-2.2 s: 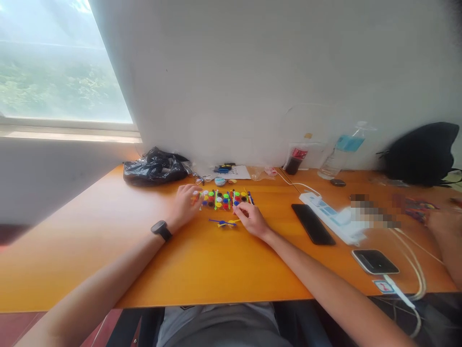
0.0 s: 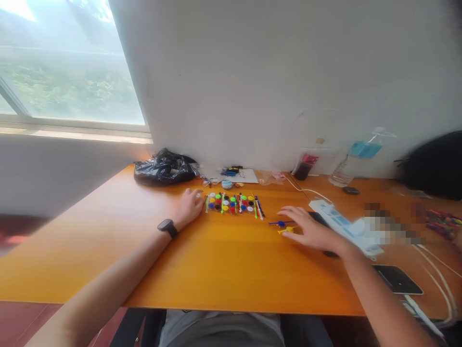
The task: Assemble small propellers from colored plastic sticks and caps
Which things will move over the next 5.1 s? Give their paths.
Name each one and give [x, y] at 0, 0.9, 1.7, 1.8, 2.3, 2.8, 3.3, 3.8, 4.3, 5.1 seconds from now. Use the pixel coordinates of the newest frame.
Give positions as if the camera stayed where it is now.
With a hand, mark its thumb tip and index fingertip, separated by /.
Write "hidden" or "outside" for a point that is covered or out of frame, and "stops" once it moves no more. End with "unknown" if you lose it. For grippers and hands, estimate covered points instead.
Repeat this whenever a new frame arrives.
green plastic stick: [207, 203] [208, 203] [205, 196] [204, 193] [234, 214] [236, 211] [225, 221] [222, 223] stops
left hand: [203, 198]/[203, 193] [206, 202]/[208, 203] [203, 195]/[205, 195] [204, 194]/[205, 195] [228, 219]/[232, 219] [228, 215]/[233, 216] [232, 237]/[229, 235] [231, 231]/[234, 228] [232, 228]/[237, 226] [232, 228]/[232, 227]
right hand: [283, 230]/[276, 215] [239, 223]/[239, 228] [237, 225]/[237, 228] [236, 227]/[233, 225] [229, 221]/[225, 220] [236, 213]/[230, 215] [233, 219]/[231, 230] [232, 225]/[226, 222] [232, 228]/[228, 222] [232, 227]/[233, 229]

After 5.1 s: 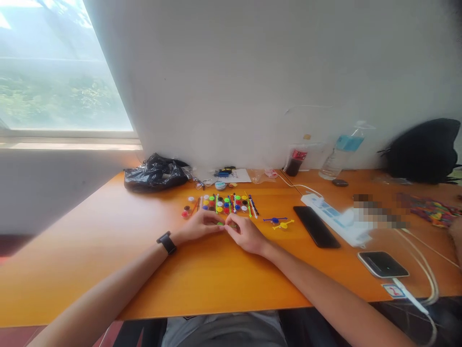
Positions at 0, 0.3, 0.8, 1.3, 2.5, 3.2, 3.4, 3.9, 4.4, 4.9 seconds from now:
left hand: [227, 228]/[227, 227] [226, 228]/[229, 226] [226, 228]/[227, 226] [226, 228]/[227, 226] [227, 227]/[228, 227] [226, 230]/[226, 228] [226, 230]/[225, 228] [227, 229]/[226, 226] [223, 219]/[223, 221] [223, 222]/[223, 221]
right hand: [227, 227]/[229, 230] [227, 227]/[229, 230] [227, 227]/[228, 230] [227, 229]/[228, 232] [228, 230]/[228, 233] [227, 229]/[227, 231] [227, 229]/[227, 231] [228, 229]/[228, 230] [228, 223]/[228, 224] [228, 221]/[224, 212]

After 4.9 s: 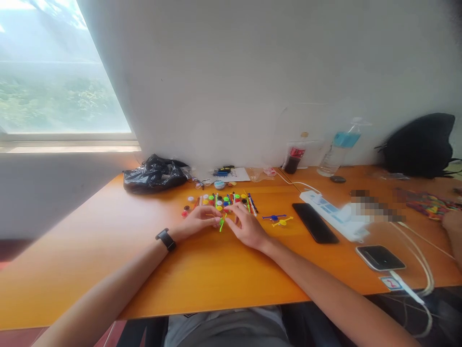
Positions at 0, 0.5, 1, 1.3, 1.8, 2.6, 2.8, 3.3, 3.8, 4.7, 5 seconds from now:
green plastic stick: [222, 223] [222, 219] [222, 218] [222, 220] [220, 215] [221, 215] [221, 211] [214, 204] [217, 207] [220, 214] [204, 197]
green plastic cap: [222, 222] [221, 219] [220, 216] [221, 218] [219, 211] [220, 213] [219, 210] [212, 202] [217, 206] [219, 214] [202, 197]
left hand: [223, 220]/[222, 220] [222, 219]/[221, 219] [220, 215]/[219, 215] [221, 216]/[220, 216] [219, 211]/[218, 211] [220, 213]/[219, 213] [218, 210]/[217, 209] [211, 200]/[210, 201] [215, 206]/[215, 206] [219, 214]/[217, 216] [200, 195]/[198, 200]
right hand: [227, 219]/[223, 210] [232, 207]/[231, 226] [234, 203]/[225, 223] [234, 202]/[225, 215] [233, 204]/[228, 212] [229, 211]/[227, 227] [221, 236]/[219, 236] [215, 241]/[205, 229] [225, 221]/[220, 204] [232, 210]/[240, 235] [230, 212]/[235, 236]

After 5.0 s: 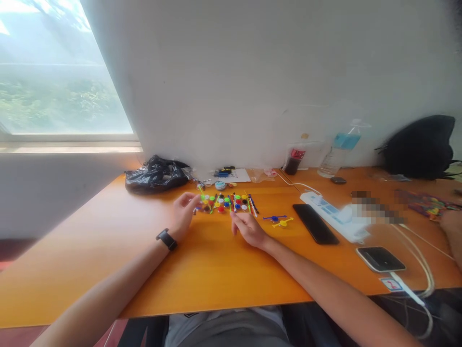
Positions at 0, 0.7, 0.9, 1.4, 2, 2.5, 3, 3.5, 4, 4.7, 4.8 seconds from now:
blue propeller: [275, 219] [275, 219] [275, 219] [275, 219] [275, 219] [282, 212] [278, 215] stops
green plastic stick: [205, 198] [220, 214] [223, 220] [234, 231] [246, 225] [257, 227] [270, 228] stops
green plastic cap: [204, 198] [220, 216] [223, 221] [238, 233] hidden hidden [268, 228] stops
left hand: [201, 196]/[199, 201] [220, 214]/[216, 214] [223, 219]/[219, 220] [220, 215]/[220, 217] [218, 217]/[223, 215] [187, 196]/[193, 194] [193, 199]/[195, 198] [195, 204]/[197, 202] [203, 209]/[203, 207] [208, 210]/[211, 211] [208, 210]/[213, 211]
right hand: [231, 212]/[235, 236] [226, 221]/[223, 208] [224, 225]/[222, 219] [236, 234]/[238, 234] [251, 228]/[251, 229] [255, 220]/[254, 216] [232, 228]/[237, 230] [230, 231]/[234, 232] [230, 232]/[232, 232] [227, 234]/[225, 227] [222, 234]/[216, 218]

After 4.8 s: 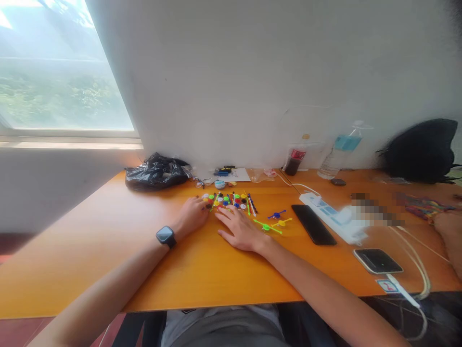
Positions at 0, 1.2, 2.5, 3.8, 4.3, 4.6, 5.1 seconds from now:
white plastic stick: hidden hidden hidden [233, 205] [218, 214] [218, 215] [220, 217]
left hand: [207, 208]/[212, 209] [193, 200]/[196, 199] [200, 204]/[201, 208] [222, 212]/[224, 201] [224, 217]/[225, 208] [225, 218]/[226, 209] [224, 219]/[226, 215]
right hand: [220, 232]/[215, 216] [225, 226]/[221, 217] [225, 227]/[224, 227] [231, 208]/[226, 207] [226, 216]/[224, 222] stops

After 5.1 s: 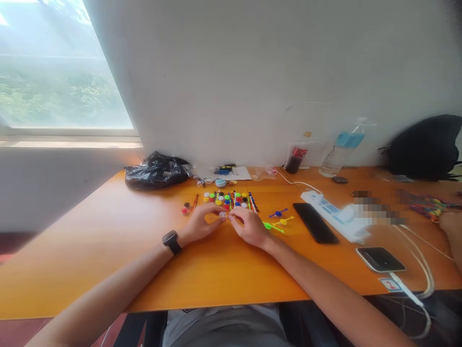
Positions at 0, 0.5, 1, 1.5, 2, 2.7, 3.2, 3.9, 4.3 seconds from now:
white plastic stick: [221, 216] [222, 219] [224, 219] [225, 220] [229, 221] [225, 218] [221, 213] [221, 212] [221, 209]
left hand: [225, 218]/[227, 213] [225, 218]/[227, 218] [224, 221]/[226, 219] [224, 223]/[226, 222] [227, 220]/[227, 218] [225, 217]/[224, 216] [222, 213]/[220, 212] [217, 209]/[220, 207] [219, 211]/[219, 210]
right hand: [230, 216]/[228, 220] [230, 218]/[227, 220] [230, 220]/[228, 222] [230, 220]/[227, 222] [233, 212]/[226, 203] [235, 210]/[227, 213] [241, 199]/[237, 225] [235, 207]/[226, 210] [229, 217]/[220, 209]

